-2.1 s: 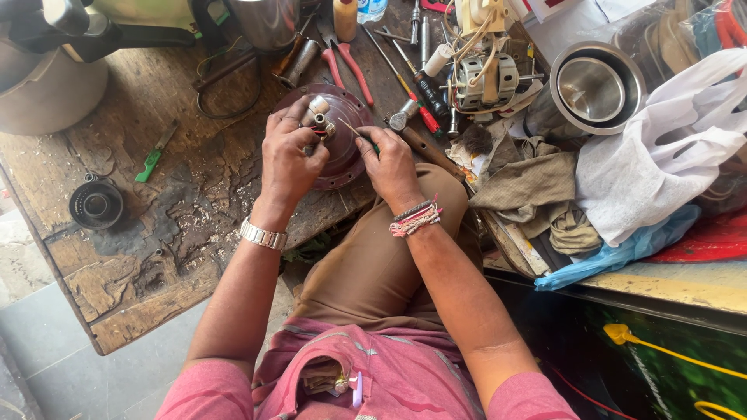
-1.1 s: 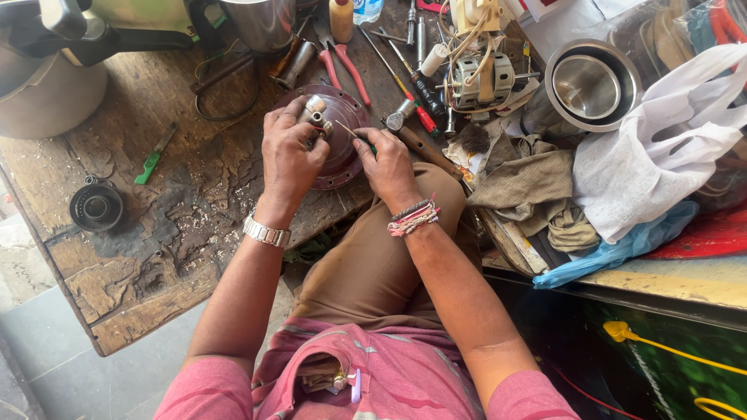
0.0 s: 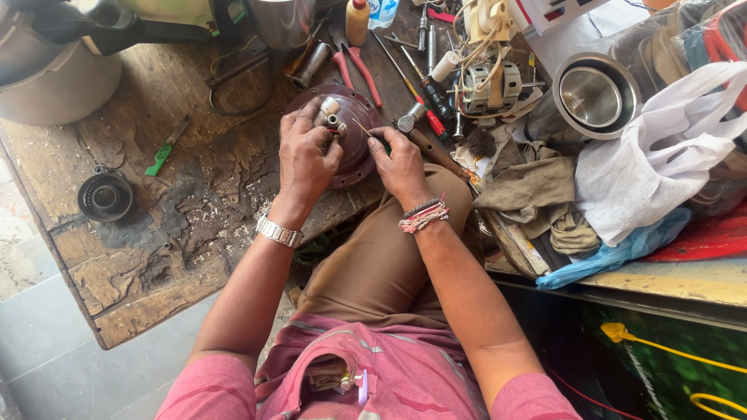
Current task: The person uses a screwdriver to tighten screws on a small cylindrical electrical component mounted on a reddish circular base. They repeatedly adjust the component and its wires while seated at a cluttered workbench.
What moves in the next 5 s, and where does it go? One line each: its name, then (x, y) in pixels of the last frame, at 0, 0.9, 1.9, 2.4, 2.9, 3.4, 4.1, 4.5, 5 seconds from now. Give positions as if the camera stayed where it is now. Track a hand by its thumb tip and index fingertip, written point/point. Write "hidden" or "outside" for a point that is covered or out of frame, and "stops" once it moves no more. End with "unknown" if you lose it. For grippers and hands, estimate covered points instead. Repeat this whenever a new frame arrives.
maroon round fan motor with capacitor: (333, 135) (335, 138) (333, 139) (335, 137) (334, 124) (333, 120) stops
small green-handled screwdriver: (375, 138) (381, 153) (387, 146) (387, 143) (386, 97) (374, 107) stops
left hand: (336, 142)/(333, 129) (331, 154)/(332, 144) (336, 155)/(335, 147) (336, 123)/(314, 97) (328, 79)/(319, 80) (330, 75)/(322, 71) (333, 77)/(325, 72) stops
right hand: (370, 138)/(372, 132) (358, 154)/(365, 145) (367, 147)/(369, 135) (384, 149)/(390, 138) (387, 96)/(385, 93) (373, 101)/(375, 100) stops

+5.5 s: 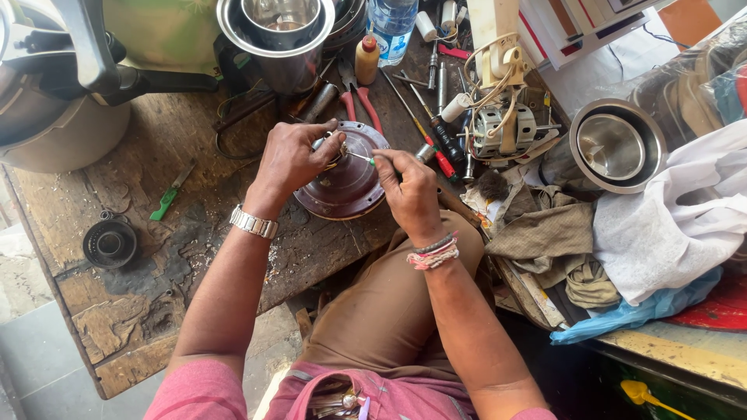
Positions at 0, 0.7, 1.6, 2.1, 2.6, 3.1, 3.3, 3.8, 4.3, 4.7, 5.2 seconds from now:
maroon round fan motor with capacitor: (341, 168) (342, 170) (346, 175) (346, 173) (350, 189) (353, 177) (354, 176) (350, 176) (389, 258) (365, 171) (360, 182)
small green-handled screwdriver: (377, 162) (381, 167) (381, 169) (390, 170) (393, 182) (390, 175) (419, 171) hidden hidden hidden (400, 209)
left hand: (343, 135)/(335, 123) (345, 138)/(337, 126) (349, 147)/(343, 132) (348, 151)/(342, 133) (348, 159)/(340, 144) (356, 149)/(347, 136) (357, 150)/(348, 137) (355, 152)/(345, 138) (373, 226)/(367, 211) (367, 165)/(357, 139) (348, 203)/(344, 181)
right hand: (375, 161)/(375, 153) (376, 169)/(377, 158) (388, 165)/(384, 160) (394, 167)/(405, 138) (395, 181)/(395, 155) (389, 178)/(389, 160) (412, 169)/(414, 155) outside outside outside/(713, 187) (380, 198)/(383, 190)

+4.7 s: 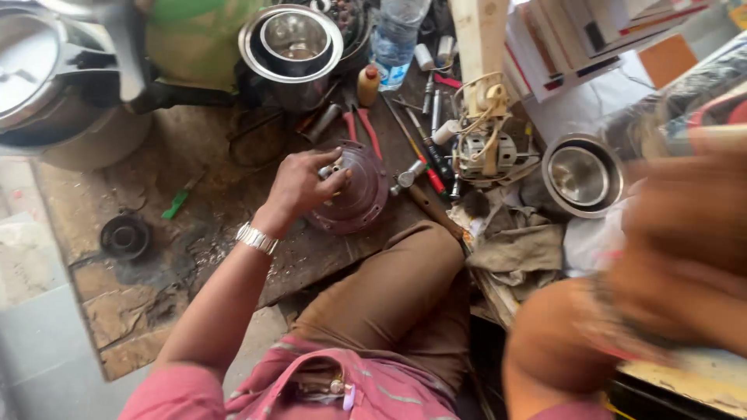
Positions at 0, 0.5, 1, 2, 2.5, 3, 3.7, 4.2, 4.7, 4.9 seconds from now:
maroon round fan motor with capacitor: (345, 187) (338, 195) (330, 200) stops
small green-handled screwdriver: hidden (374, 223) (358, 225) (370, 214) (369, 218) (368, 218) (367, 211) stops
left hand: (347, 181)/(341, 157) (326, 213)/(323, 193) (328, 219)/(330, 210) (328, 206)/(326, 198) (327, 202)/(327, 192) (330, 200)/(328, 190) stops
right hand: (653, 199)/(631, 218) (357, 212)/(360, 204) (341, 217)/(342, 209) (351, 207)/(355, 199) (350, 211)/(353, 203) (348, 212)/(351, 204) (363, 215)/(366, 202) stops

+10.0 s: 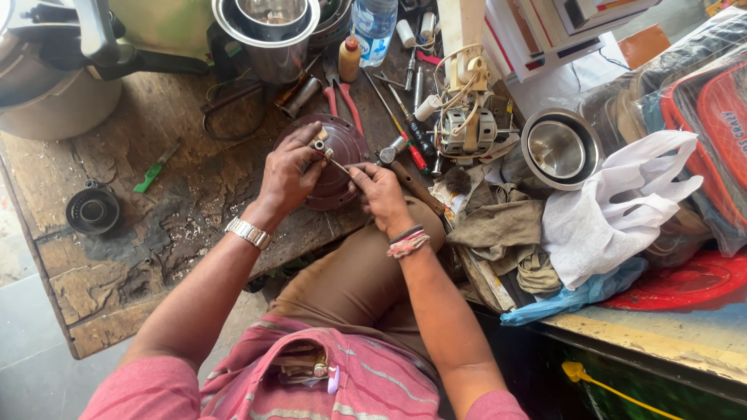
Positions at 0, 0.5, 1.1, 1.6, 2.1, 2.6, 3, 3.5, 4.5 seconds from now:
small green-handled screwdriver: (351, 174) (349, 173) (347, 175) (347, 173) (360, 173) (373, 162) (371, 162) (381, 160) (381, 160)
left hand: (321, 164)/(321, 156) (321, 162)/(319, 155) (321, 163)/(322, 155) (321, 166)/(321, 158) (320, 166)/(320, 156) (296, 174)/(281, 146) (289, 189)/(260, 164) (302, 167)/(280, 130) (264, 160)/(250, 144)
right hand: (349, 169)/(343, 165) (348, 169)/(342, 165) (343, 172)/(342, 164) (345, 171)/(341, 170) (353, 173)/(352, 171) (371, 162)/(370, 161) (369, 161)/(373, 161) (376, 157)/(380, 161) (378, 161)/(380, 160)

